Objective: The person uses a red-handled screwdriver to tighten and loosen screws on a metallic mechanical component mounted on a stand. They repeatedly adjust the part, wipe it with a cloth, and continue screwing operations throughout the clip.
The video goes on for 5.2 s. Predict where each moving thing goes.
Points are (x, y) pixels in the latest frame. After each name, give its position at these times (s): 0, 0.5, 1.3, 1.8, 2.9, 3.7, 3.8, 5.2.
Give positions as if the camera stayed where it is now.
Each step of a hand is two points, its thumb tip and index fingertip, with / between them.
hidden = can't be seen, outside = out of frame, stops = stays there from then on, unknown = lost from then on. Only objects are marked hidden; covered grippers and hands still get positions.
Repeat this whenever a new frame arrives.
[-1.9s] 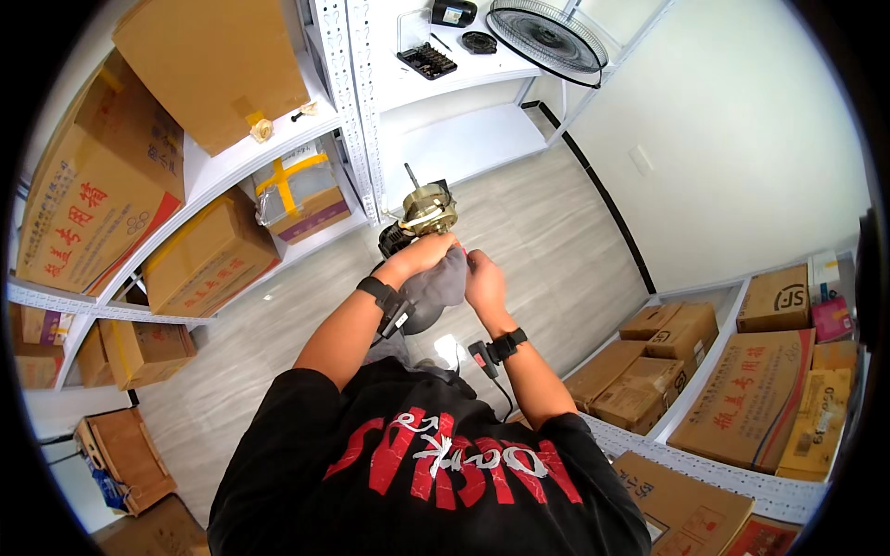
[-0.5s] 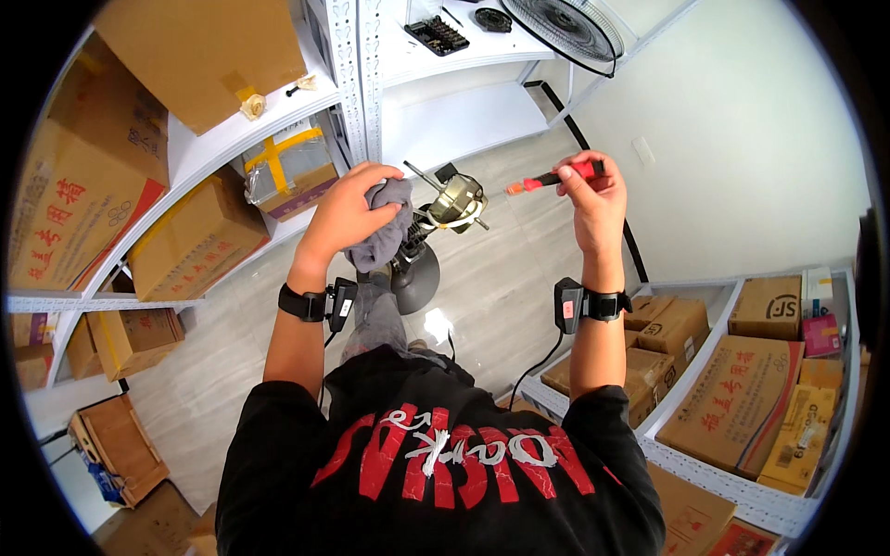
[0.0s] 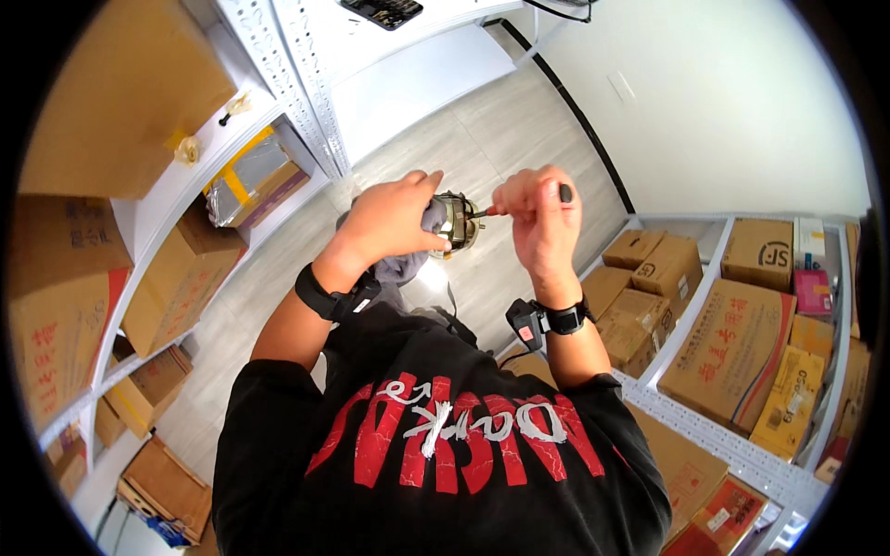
red and black screwdriver: (512, 207) (514, 199) (496, 179) (494, 205) (500, 169) (499, 186) (501, 186) (434, 200)
left hand: (441, 240)/(436, 180) (451, 244)/(439, 200) (451, 235)/(444, 204) (455, 234)/(446, 201) (451, 235)/(443, 202) (449, 241)/(443, 201) (448, 241)/(443, 201) (451, 233)/(441, 210)
right hand: (545, 179)/(530, 200) (512, 179)/(501, 202) (464, 167)/(470, 201) (462, 193)/(476, 218) (477, 147)/(477, 188) (522, 135)/(511, 176) (527, 136)/(516, 176) (405, 194)/(426, 205)

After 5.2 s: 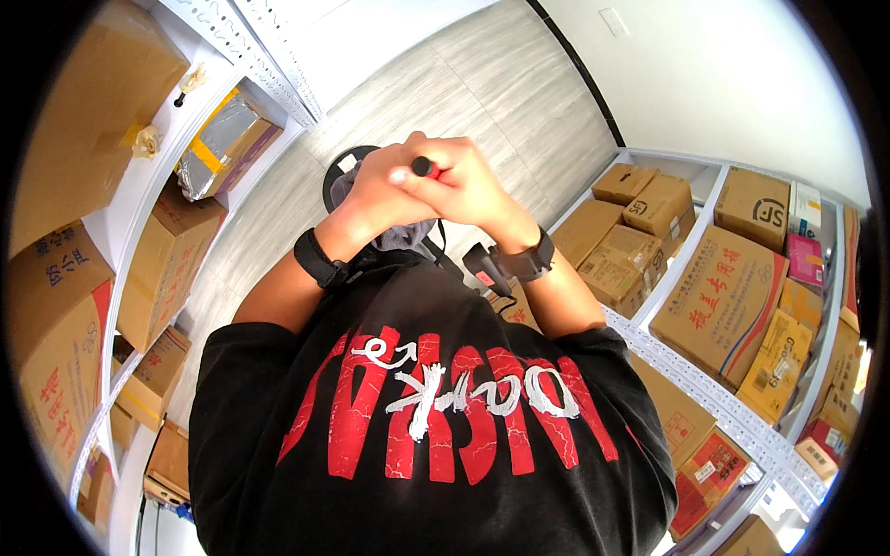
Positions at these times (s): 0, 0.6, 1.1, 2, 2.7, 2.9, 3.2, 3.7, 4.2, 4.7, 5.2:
red and black screwdriver: (427, 168) (484, 128) (494, 155) (437, 272) (452, 284) (466, 275) (514, 246) (541, 197) (523, 204) (524, 196) (522, 196)
gray cloth: (402, 235) (400, 231) (403, 234) (395, 219) (398, 222) (397, 226) (406, 228) (411, 221) stops
left hand: (444, 192)/(431, 167) (444, 196)/(433, 162) (446, 196)/(434, 164) (431, 177)/(429, 147) (440, 186)/(427, 145) (444, 187)/(425, 149) (449, 188)/(424, 155) (445, 185)/(420, 153) (448, 183)/(421, 146) (445, 183)/(421, 148) (445, 190)/(421, 144)
right hand: (393, 166)/(417, 173) (444, 116)/(464, 155) (446, 145)/(466, 175) (401, 273)/(445, 259) (417, 278)/(450, 273) (426, 265)/(458, 265) (475, 227)/(484, 234) (511, 174)/(505, 201) (557, 187)/(523, 206) (577, 176)/(541, 200) (571, 179)/(537, 201)

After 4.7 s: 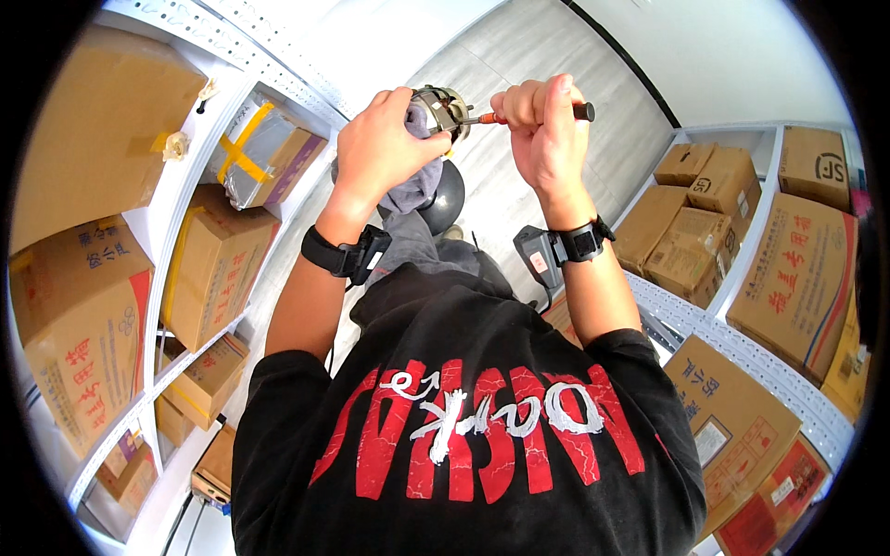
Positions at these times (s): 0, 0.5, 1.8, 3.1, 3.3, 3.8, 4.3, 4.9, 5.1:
red and black screwdriver: (515, 117) (511, 116) (477, 125) (523, 120) (504, 174) (596, 228) (612, 200) (675, 128) (669, 95)
gray cloth: (414, 183) (414, 185) (354, 162) (297, 159) (316, 187) (566, 173) (554, 172) (626, 123) (610, 93)
metal fan motor: (441, 115) (442, 120) (415, 143) (434, 133) stops
left hand: (442, 135)/(411, 104) (442, 141)/(411, 100) (377, 136)/(384, 108) (170, 163)/(179, 153) (217, 153)/(217, 131) (533, 269)/(544, 203) (593, 188)/(587, 184) (488, 207)/(466, 223) (439, 236)/(432, 254)
right hand: (567, 75)/(542, 123) (561, 80)/(536, 124) (447, 146)/(436, 108) (484, 128)/(484, 100) (449, 191)/(437, 121) (555, 218)/(564, 211) (572, 213)/(582, 168) (657, 120)/(652, 125) (648, 91)/(652, 99)

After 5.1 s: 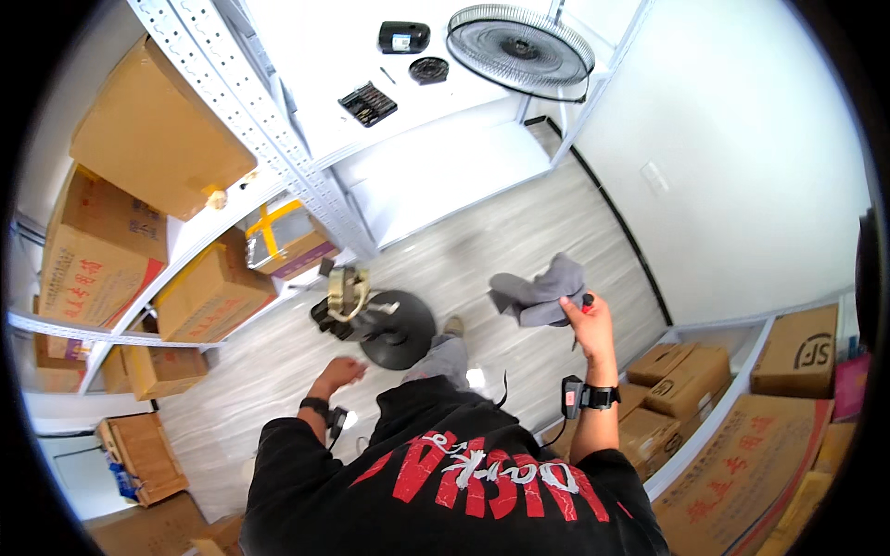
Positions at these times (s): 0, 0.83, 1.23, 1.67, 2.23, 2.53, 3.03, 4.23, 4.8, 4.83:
red and black screwdriver: (587, 302) (537, 38) outside outside (444, 127) (457, 199) (456, 143) (467, 72) (414, 69) (415, 76)
gray cloth: (542, 292) (504, 37) (380, 9) (347, 44) (356, 57) stops
left hand: (365, 367)/(356, 378) (406, 384)/(415, 388) (476, 376)/(482, 375) (542, 390)/(548, 387) (419, 317)/(424, 317) (418, 233)/(433, 223) (440, 138)/(434, 137) (365, 118)/(359, 124) (396, 105)/(388, 112) (399, 110)/(391, 117)
right hand: (563, 296)/(567, 305) (519, 12)/(516, 16) outside outside (441, 144)/(438, 140) (479, 208)/(451, 210) (466, 150)/(455, 146) (469, 78)/(465, 76) (423, 90)/(411, 87) (419, 96)/(406, 94)

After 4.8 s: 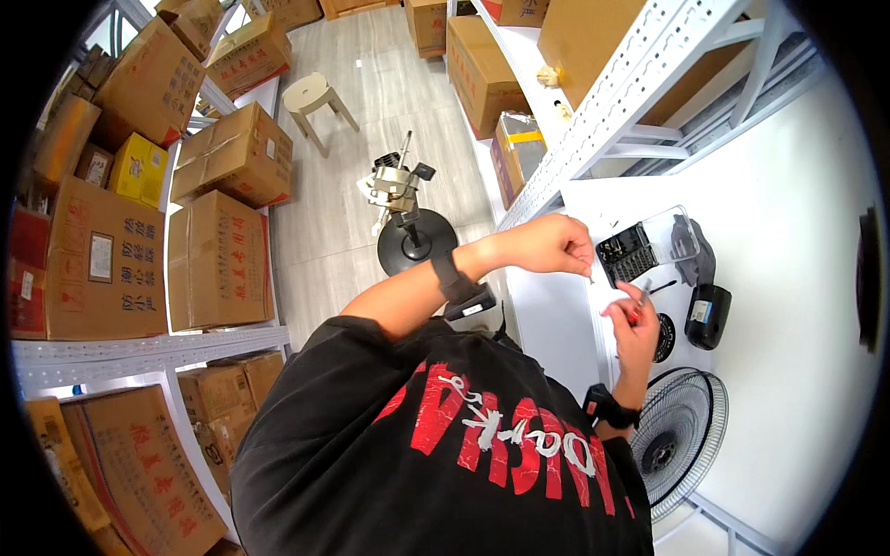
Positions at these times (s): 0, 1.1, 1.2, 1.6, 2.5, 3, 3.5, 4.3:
red and black screwdriver: (638, 307) (478, 279) (478, 283) (473, 283) (473, 280) (482, 298) (465, 272) (376, 248)
metal fan motor: (392, 188) (393, 189) (393, 189) (394, 181) (390, 168) (403, 172) (398, 168) (394, 162)
small metal screw: (591, 279) (454, 271) (455, 275) (449, 273) (450, 275) (459, 292) (444, 265) hidden
left hand: (585, 275)/(579, 264) (385, 217)/(392, 165) (385, 211)/(395, 165) (377, 172)/(398, 146) (373, 170)/(398, 140) (382, 170)/(402, 145) (396, 183)/(381, 148) (400, 180)/(374, 152)
right hand: (611, 307)/(617, 291) (456, 280)/(458, 278) (457, 283)/(458, 281) (451, 283)/(453, 280) (452, 283)/(455, 280) (458, 298)/(462, 296) (445, 274)/(447, 274) (368, 260)/(375, 256)

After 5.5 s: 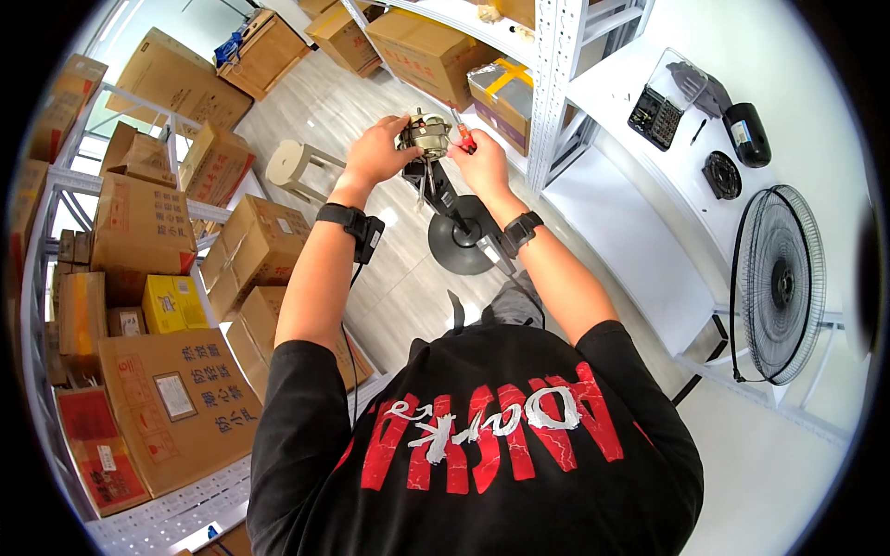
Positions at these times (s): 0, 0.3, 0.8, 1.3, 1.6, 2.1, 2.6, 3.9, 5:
red and black screwdriver: (466, 139) (464, 140) (482, 154) (499, 170) (516, 185) (514, 198) (502, 188) (480, 212) (465, 208)
metal fan motor: (427, 136) (426, 137) (435, 146) (433, 148) (422, 154) (391, 202) (409, 253) (429, 240) (427, 245)
small metal screw: hidden hidden (462, 159) (478, 173) (495, 183) (490, 197) (477, 198) (449, 225) hidden
left hand: (417, 151)/(405, 117) (418, 152)/(407, 117) (438, 165)/(425, 123) (425, 162)/(433, 121) (410, 169)/(419, 125) (377, 235)/(378, 181) (398, 264)/(400, 242) (415, 273)/(416, 229) (421, 259)/(418, 225)
right hand: (451, 149)/(460, 148) (448, 147)/(458, 148) (466, 162)/(473, 160) (479, 179)/(486, 178) (498, 190)/(505, 191) (495, 201)/(500, 200) (482, 204)/(484, 196) (457, 226)/(463, 216) (450, 218)/(459, 212)

